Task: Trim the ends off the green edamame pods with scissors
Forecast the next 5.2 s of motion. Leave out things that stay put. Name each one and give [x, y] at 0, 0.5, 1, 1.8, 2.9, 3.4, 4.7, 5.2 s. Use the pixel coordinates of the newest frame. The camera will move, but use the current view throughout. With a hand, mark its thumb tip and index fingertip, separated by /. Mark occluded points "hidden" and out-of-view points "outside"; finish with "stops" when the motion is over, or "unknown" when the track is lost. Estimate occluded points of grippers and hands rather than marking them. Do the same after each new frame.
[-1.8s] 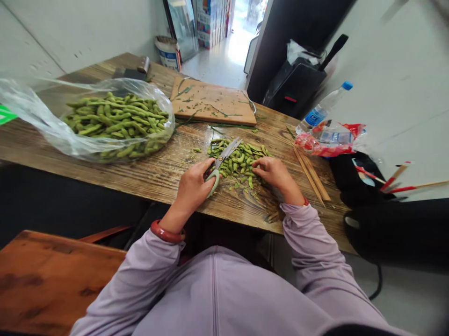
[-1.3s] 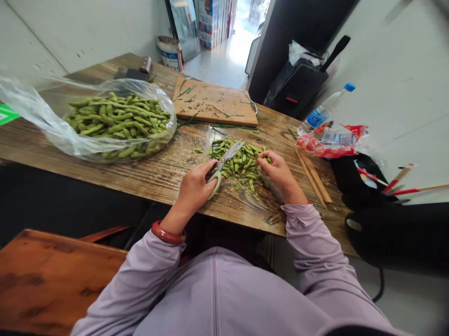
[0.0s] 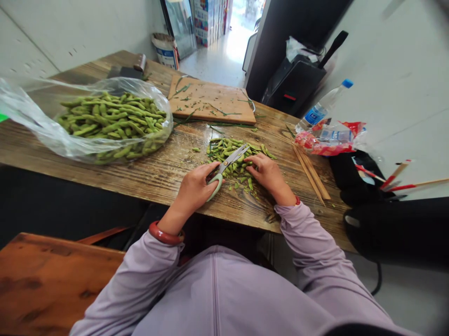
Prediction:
handful of green edamame pods: [251, 163] [261, 156] [261, 158] [258, 156] [258, 158] [257, 159] stops
right hand: [247, 167]/[243, 164] [253, 156]/[252, 154] [251, 157]/[253, 158] [253, 156]/[249, 155] [250, 157]/[248, 155] [247, 160]/[245, 161] [244, 161]/[243, 165] [243, 163]/[241, 167]

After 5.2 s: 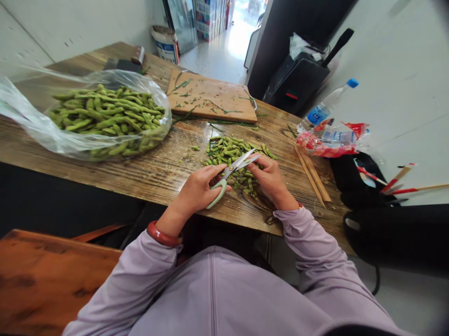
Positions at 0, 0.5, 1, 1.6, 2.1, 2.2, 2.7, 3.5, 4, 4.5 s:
scissors with pale green handles: [228, 172] [225, 168] [226, 168] [227, 170] [228, 171] [227, 171] [226, 170] [221, 165] stops
handful of green edamame pods: [256, 162] [252, 164] [262, 158] [258, 158] [258, 159] [258, 159] [257, 161] [268, 163] [250, 162] [265, 155]
right hand: [244, 163]/[241, 167] [242, 162]/[242, 163] [259, 154]/[260, 152] [251, 157]/[252, 156] [249, 157]/[249, 158] [248, 158]/[248, 158] [246, 159]/[248, 159] [262, 154]/[265, 155] [242, 162]/[238, 157] [257, 149]/[254, 149]

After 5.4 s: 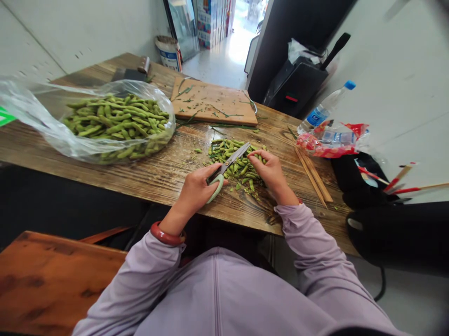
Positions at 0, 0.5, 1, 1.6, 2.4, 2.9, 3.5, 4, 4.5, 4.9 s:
handful of green edamame pods: [258, 158] [248, 163] [261, 157] [266, 157] [255, 160] [262, 156] [276, 156] [287, 156] [294, 150] [267, 156]
right hand: [248, 157]/[249, 158] [241, 164]/[239, 163] [253, 158]/[252, 152] [257, 153]/[257, 157] [249, 162]/[246, 161] [254, 156]/[255, 159] [266, 152]/[265, 151] [279, 150]/[277, 149] [290, 143]/[291, 146] [259, 155]/[258, 155]

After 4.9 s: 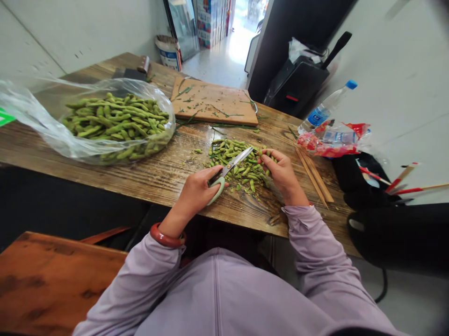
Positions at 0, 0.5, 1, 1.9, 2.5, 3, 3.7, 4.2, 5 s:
handful of green edamame pods: [268, 157] [264, 160] [264, 160] [262, 162] [260, 163] [259, 163] [262, 160] stops
right hand: [259, 156]/[259, 155] [254, 159]/[253, 160] [253, 160]/[253, 162] [250, 162]/[252, 165] [248, 165]/[248, 168] [248, 164]/[249, 167] [251, 160]/[252, 160] [252, 160]/[252, 157] [253, 159]/[249, 160]

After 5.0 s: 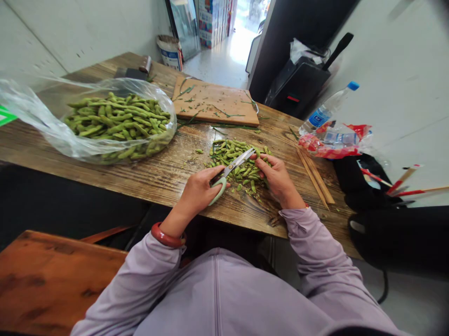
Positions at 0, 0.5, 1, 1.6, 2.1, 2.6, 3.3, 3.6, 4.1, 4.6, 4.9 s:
scissors with pale green handles: [227, 171] [230, 172] [231, 173] [231, 174] [221, 166] [221, 165] [219, 176] [224, 168] [221, 165] stops
handful of green edamame pods: [261, 160] [260, 161] [258, 164] [255, 166] [271, 166] [276, 162] [106, 89] hidden hidden hidden hidden
left hand: [228, 183]/[227, 169] [231, 187]/[230, 169] [232, 187]/[231, 169] [230, 186]/[231, 173] [222, 179]/[221, 163] [221, 178]/[221, 163] [220, 182]/[224, 170] [220, 181]/[223, 166] [221, 178]/[220, 163] stops
right hand: [254, 160]/[250, 161] [254, 161]/[252, 169] [249, 164]/[248, 172] [245, 167]/[244, 173] [273, 147]/[267, 158] [278, 143]/[276, 155] [93, 44]/[106, 62] [174, 68]/[171, 66] [277, 131]/[275, 134] [271, 158]/[268, 156] [269, 155]/[266, 155]

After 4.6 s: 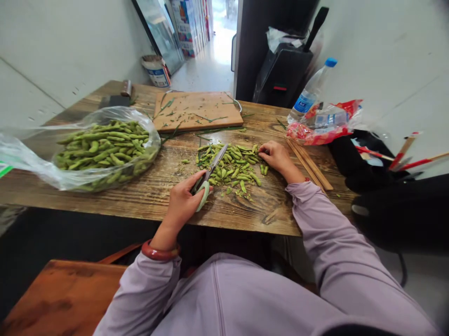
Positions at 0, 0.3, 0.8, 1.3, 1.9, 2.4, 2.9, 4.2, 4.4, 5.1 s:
scissors with pale green handles: [208, 174] [206, 174] [206, 174] [206, 174] [208, 176] [209, 175] [217, 175] [222, 176] stops
single green edamame pod: [255, 148] [256, 148] [254, 149] [255, 147] [253, 147] [243, 152] [241, 152] [241, 158] stops
left hand: [209, 188]/[207, 173] [208, 187]/[205, 171] [208, 186]/[204, 171] [208, 187]/[205, 171] [209, 188]/[207, 172] [210, 188]/[207, 172] [217, 188]/[215, 173] [224, 192]/[221, 172] stops
right hand: [260, 155]/[258, 154] [257, 152]/[255, 153] [252, 158]/[250, 158] [257, 156]/[251, 155] [254, 150]/[251, 147] [242, 155]/[242, 157] [241, 159]/[237, 155] [236, 165]/[231, 165] [235, 166]/[231, 169] [235, 168]/[233, 173]

